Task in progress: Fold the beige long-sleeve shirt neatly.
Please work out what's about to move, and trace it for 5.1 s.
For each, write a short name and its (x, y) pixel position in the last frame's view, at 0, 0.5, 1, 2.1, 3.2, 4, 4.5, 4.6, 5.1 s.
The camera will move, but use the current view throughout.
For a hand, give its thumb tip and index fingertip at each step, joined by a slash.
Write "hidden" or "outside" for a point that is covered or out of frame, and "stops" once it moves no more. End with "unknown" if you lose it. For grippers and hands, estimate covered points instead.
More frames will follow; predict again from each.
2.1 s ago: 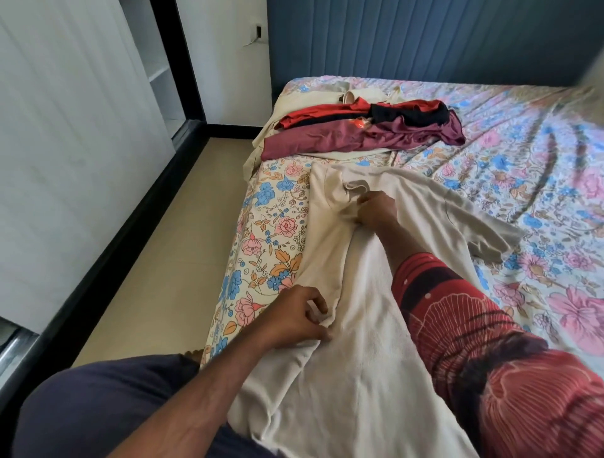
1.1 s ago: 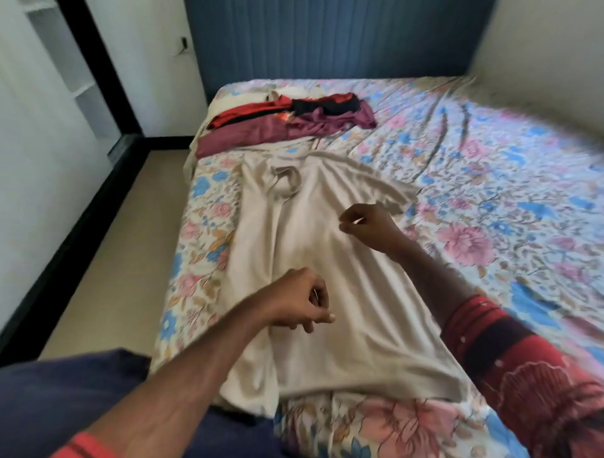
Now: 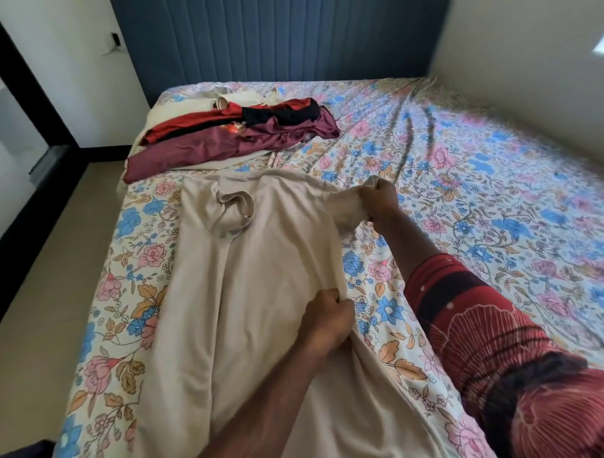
beige shirt: (274, 297) (232, 302) (237, 323) (221, 352) (224, 289) (224, 283) (225, 281) (224, 282) (220, 288)
left hand: (350, 306)/(351, 318) (262, 326)/(268, 322) (266, 313)/(274, 318) outside (159, 327)/(156, 300) (149, 323)/(153, 311) (141, 295)/(146, 298) (136, 299)/(137, 294) (155, 298)/(143, 328)
right hand: (361, 191)/(359, 190) (223, 199)/(228, 197) (304, 412)/(308, 383) outside (299, 287)/(298, 285) (300, 280)/(294, 283) (297, 272)/(296, 280) (292, 274)/(295, 278) (273, 293)/(305, 278)

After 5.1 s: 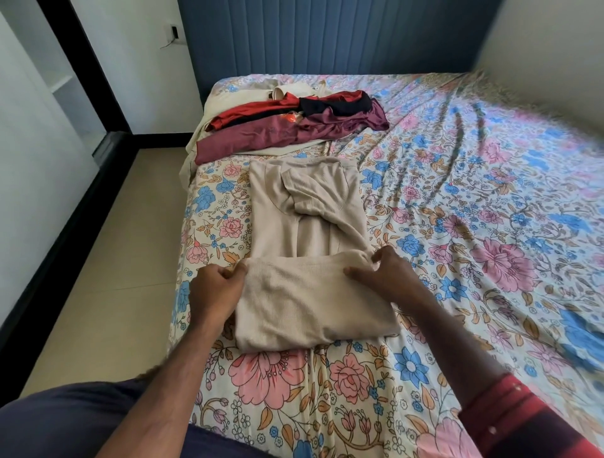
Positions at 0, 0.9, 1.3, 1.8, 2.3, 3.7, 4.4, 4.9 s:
beige shirt: (310, 255) (311, 249) (308, 247) (313, 250) (327, 327) (308, 252) (329, 134) (295, 253)
left hand: (248, 261)/(239, 286) (242, 251)/(232, 234) (269, 307)/(261, 290) (245, 335)/(265, 309) (225, 380)/(224, 379) (266, 208)/(252, 212) (256, 144)/(262, 128) (199, 257)/(208, 244)
right hand: (349, 265)/(374, 255) (372, 252)/(384, 234) (359, 306)/(358, 289) (390, 313)/(374, 295) (425, 346)/(428, 363) (336, 203)/(354, 212) (360, 180)/(362, 161) (280, 320)/(271, 304)

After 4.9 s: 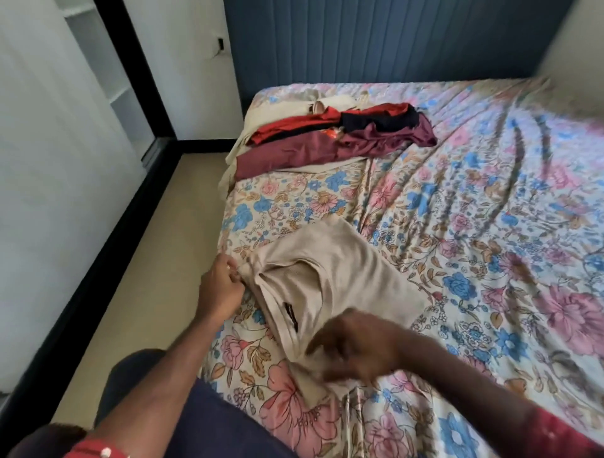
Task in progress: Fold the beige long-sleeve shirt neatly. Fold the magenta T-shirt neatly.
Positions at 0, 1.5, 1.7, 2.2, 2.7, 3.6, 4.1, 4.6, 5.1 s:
beige shirt: (330, 288) outside outside outside (603, 352) stops
magenta T-shirt: (330, 144) (330, 144) (330, 144) (330, 144) (330, 144) (328, 154) (325, 178) (322, 225) (290, 302)
left hand: (233, 284)/(242, 271) (568, 260)/(562, 260) outside outside (513, 246)/(504, 248) (270, 175)/(272, 178) (307, 197)/(306, 194) (320, 249)/(332, 231) (267, 341)/(261, 342)
right hand: (314, 370)/(304, 348) outside outside outside (555, 264)/(564, 266) (321, 156)/(317, 156) (318, 221)/(318, 224) (359, 234)/(368, 221) (332, 318)/(330, 317)

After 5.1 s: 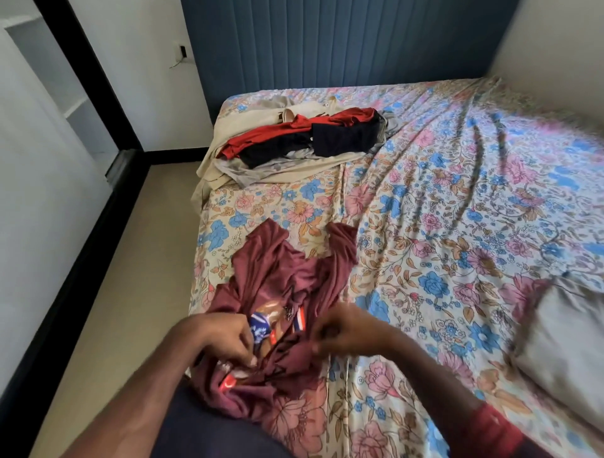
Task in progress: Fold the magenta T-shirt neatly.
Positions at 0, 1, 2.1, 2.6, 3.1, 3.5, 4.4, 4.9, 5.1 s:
magenta T-shirt: (274, 316) (263, 306) (271, 311) (281, 315) (266, 288) (267, 291) (280, 300) (278, 279) (269, 267)
left hand: (252, 362)/(246, 364) (336, 331)/(327, 292) (408, 308)/(406, 282) (297, 150)/(285, 157) (207, 133)/(218, 149) (252, 132)/(252, 132) (275, 189)/(270, 233) (247, 233)/(252, 215) (223, 250)/(238, 241)
right hand: (315, 333)/(314, 332) (370, 296)/(375, 271) (400, 294)/(414, 301) (377, 228)/(375, 242) (309, 171)/(316, 189) (312, 163)/(308, 175) (252, 99)/(244, 117) (300, 52)/(288, 66) (333, 38)/(317, 51)

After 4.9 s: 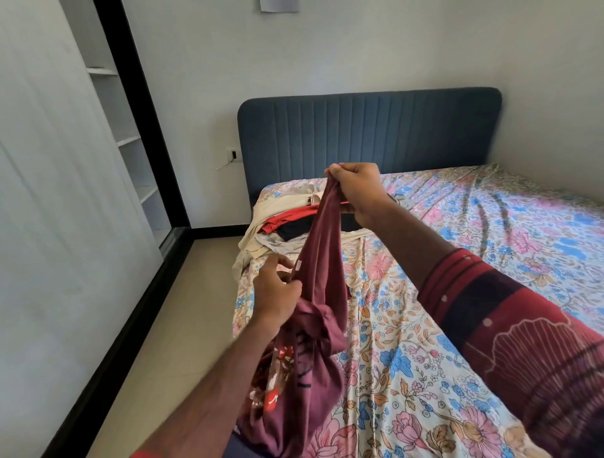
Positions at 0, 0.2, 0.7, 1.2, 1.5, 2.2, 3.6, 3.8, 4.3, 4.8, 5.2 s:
magenta T-shirt: (311, 330) (303, 320) (312, 272) (326, 145) (338, 156) (340, 179) (501, 147) (498, 163) (379, 358) (357, 338) (347, 324)
left hand: (292, 285)/(297, 271) (274, 298)/(285, 292) (232, 203)/(238, 202) outside outside outside unknown
right hand: (331, 169)/(324, 177) (351, 160)/(341, 167) (386, 124)/(384, 127) outside outside outside unknown

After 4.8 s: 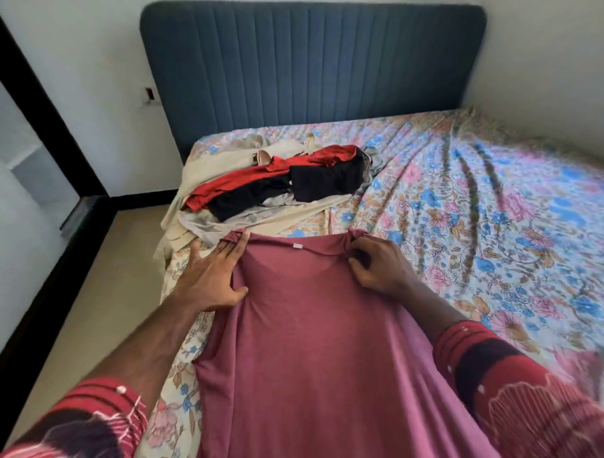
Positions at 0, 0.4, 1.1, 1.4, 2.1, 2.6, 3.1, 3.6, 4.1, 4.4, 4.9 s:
magenta T-shirt: (326, 373) (311, 337) (333, 365) (337, 391) (357, 457) outside outside (345, 444) (344, 437) outside (362, 448)
left hand: (248, 290)/(245, 227) (251, 266)/(251, 223) (237, 300)/(203, 304) (236, 371)/(200, 375) outside outside outside outside outside outside outside
right hand: (353, 262)/(351, 254) (350, 231)/(362, 204) (407, 302)/(421, 310) (430, 322)/(447, 334) outside outside outside (188, 433)/(190, 409) (219, 370)/(209, 347) (267, 349)/(266, 338) (322, 342)/(312, 320)

